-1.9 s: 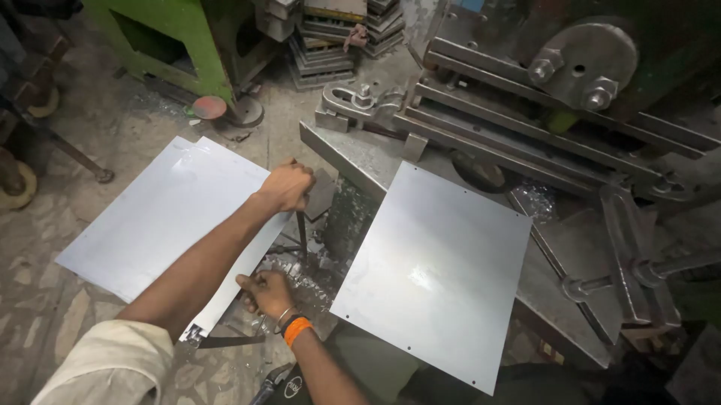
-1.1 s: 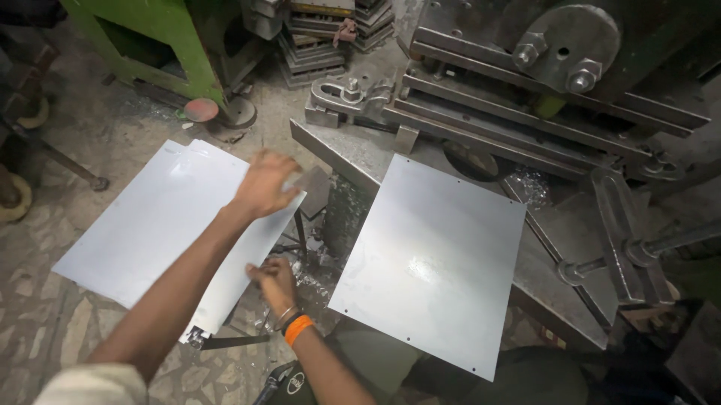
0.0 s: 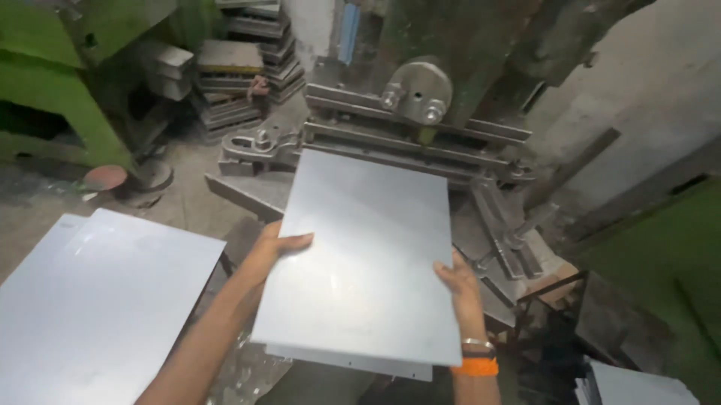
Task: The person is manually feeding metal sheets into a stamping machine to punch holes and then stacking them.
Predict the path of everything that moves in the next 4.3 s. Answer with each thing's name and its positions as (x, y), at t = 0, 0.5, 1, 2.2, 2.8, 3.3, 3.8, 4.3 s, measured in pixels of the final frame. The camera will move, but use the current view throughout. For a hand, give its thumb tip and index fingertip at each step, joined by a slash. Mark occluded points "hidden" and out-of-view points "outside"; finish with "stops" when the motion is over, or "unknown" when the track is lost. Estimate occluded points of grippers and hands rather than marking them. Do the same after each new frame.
silver metal sheet: (363, 253) (417, 214) (415, 214) (395, 225) (306, 294) (385, 249) (395, 217) (397, 212)
left hand: (308, 246)/(309, 225) (355, 205)/(347, 190) (356, 207)/(348, 190) (341, 210)/(326, 210) (316, 277)/(328, 274) (338, 227)/(338, 224) (343, 212)/(336, 199) (346, 208)/(339, 197)
right hand: (438, 271)/(439, 247) (469, 232)/(466, 222) (467, 251)/(469, 229) (468, 239)/(481, 234) (337, 274)/(347, 215) (462, 255)/(457, 232) (467, 232)/(462, 225) (460, 243)/(458, 226)

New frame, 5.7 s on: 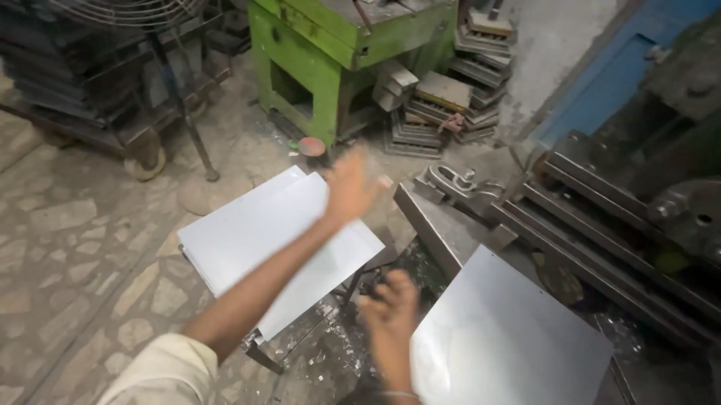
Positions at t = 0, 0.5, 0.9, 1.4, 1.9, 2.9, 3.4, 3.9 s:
silver metal sheet: (287, 247) (288, 252) (358, 265) (497, 353) (563, 312) (557, 322) (553, 317) (452, 352)
left hand: (384, 183)/(362, 147) (322, 257)/(302, 225) (323, 217)/(311, 219) (450, 295)/(449, 279) (516, 262)/(507, 246) (524, 268)/(513, 251) (509, 255)/(506, 252) (429, 269)/(441, 273)
right hand: (360, 302)/(392, 272) (311, 305)/(316, 295) (413, 299)/(436, 284) outside/(593, 396) (643, 372)/(642, 359) (611, 388)/(622, 367) (623, 371)/(629, 362) (533, 339)/(523, 309)

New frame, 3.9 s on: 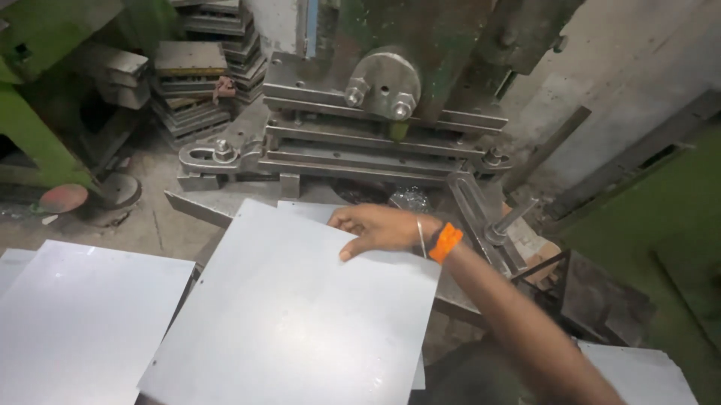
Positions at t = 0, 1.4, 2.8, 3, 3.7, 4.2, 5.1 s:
silver metal sheet: (299, 315) (378, 226) (375, 218) (367, 220) (332, 333) stops
silver metal sheet: (85, 323) (85, 323) (85, 323) (85, 323) (85, 323) (90, 360) (371, 215)
left hand: (258, 253)/(273, 248) (301, 208)/(301, 200) (320, 204)/(313, 196) (315, 203)/(312, 198) (108, 203)/(53, 177) (137, 317)/(131, 297) (318, 200)/(310, 185)
right hand: (343, 259)/(330, 238) (438, 227)/(434, 216) (443, 237)/(438, 220) (447, 229)/(439, 220) (248, 299)/(273, 262) (155, 375)/(150, 356) (441, 220)/(438, 214)

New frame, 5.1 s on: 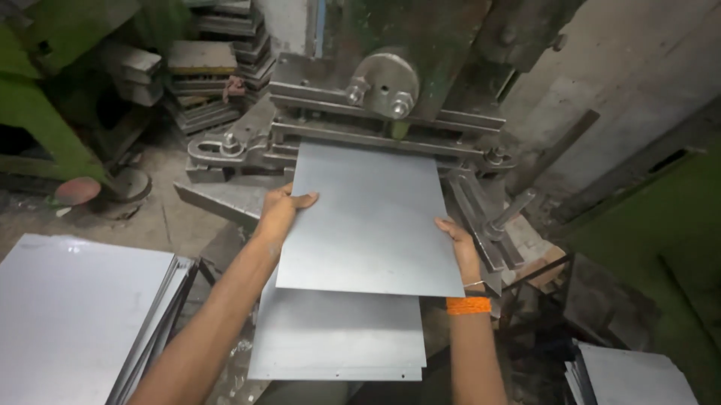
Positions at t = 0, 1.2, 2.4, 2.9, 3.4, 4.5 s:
silver metal sheet: (368, 216) (367, 223) (356, 242) (364, 220) (366, 216) (343, 272)
left hand: (316, 200)/(309, 186) (316, 201)/(307, 187) (287, 232)/(289, 227) (305, 203)/(300, 196) (308, 200)/(301, 191) (284, 261)/(247, 219)
right hand: (438, 221)/(435, 216) (441, 237)/(435, 218) (427, 249)/(432, 230) (442, 217)/(438, 213) (437, 225)/(433, 215) (399, 273)/(434, 238)

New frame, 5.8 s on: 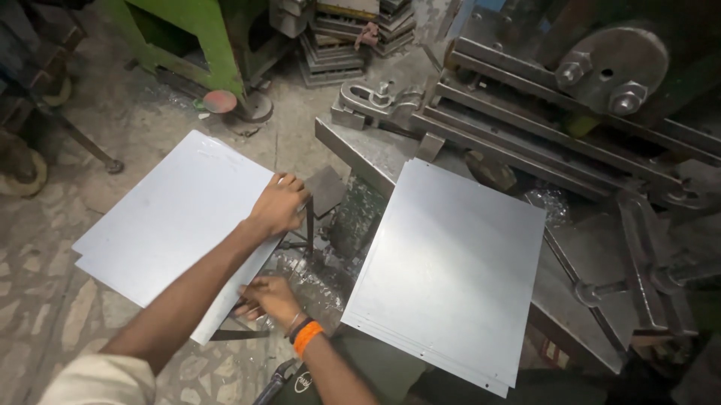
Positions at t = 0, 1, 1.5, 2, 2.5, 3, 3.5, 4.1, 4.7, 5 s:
silver metal sheet: (186, 225) (194, 224) (220, 248) (364, 233) (529, 212) (530, 210) (532, 214) (517, 220) (421, 311) (450, 249)
left hand: (306, 213)/(305, 197) (315, 195)/(312, 195) (232, 246)/(206, 223) (288, 207)/(267, 198) (467, 178)/(460, 168) (483, 181)/(468, 170) (483, 179)/(468, 169) (455, 180)/(452, 176) (385, 231)/(413, 236) (387, 243)/(384, 239)
right hand: (240, 289)/(243, 290) (253, 287)/(255, 286) (255, 295)/(256, 297) (426, 270)/(429, 237) (585, 243)/(587, 223) (582, 254)/(580, 237) (584, 269)/(580, 238) (587, 239)/(591, 231) (441, 251)/(422, 200) (528, 274)/(563, 256)

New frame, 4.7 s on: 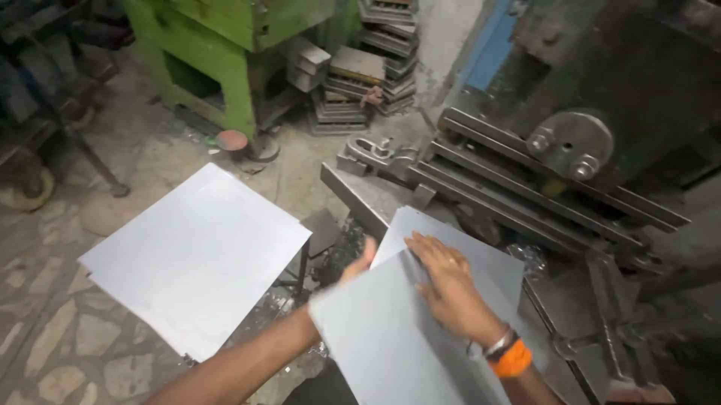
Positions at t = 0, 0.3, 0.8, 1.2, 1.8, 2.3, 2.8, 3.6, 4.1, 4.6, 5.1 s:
silver metal sheet: (406, 343) (436, 288) (473, 255) (479, 260) (485, 259) (487, 261) (487, 260) (434, 313) stops
silver metal sheet: (199, 256) (199, 256) (199, 256) (199, 256) (199, 256) (199, 256) (199, 256) (199, 256) (212, 262) (231, 246) (230, 248)
left hand: (378, 267)/(403, 274) (378, 279)/(376, 275) (426, 217)/(423, 213) (439, 221)/(432, 216) (451, 223)/(442, 218) (453, 224)/(445, 219) (452, 219)/(444, 214) (311, 183)/(279, 163) (282, 268)/(262, 233) (297, 248)/(280, 216) (331, 230)/(327, 227)
right hand: (427, 289)/(412, 241) (507, 317)/(540, 302) (549, 306)/(532, 291) (553, 293)/(548, 286) (550, 318)/(556, 285) (552, 309)/(554, 285) (559, 296)/(553, 282) (331, 288)/(348, 259) (265, 321)/(270, 301) (250, 300)/(255, 308) (254, 305)/(259, 313)

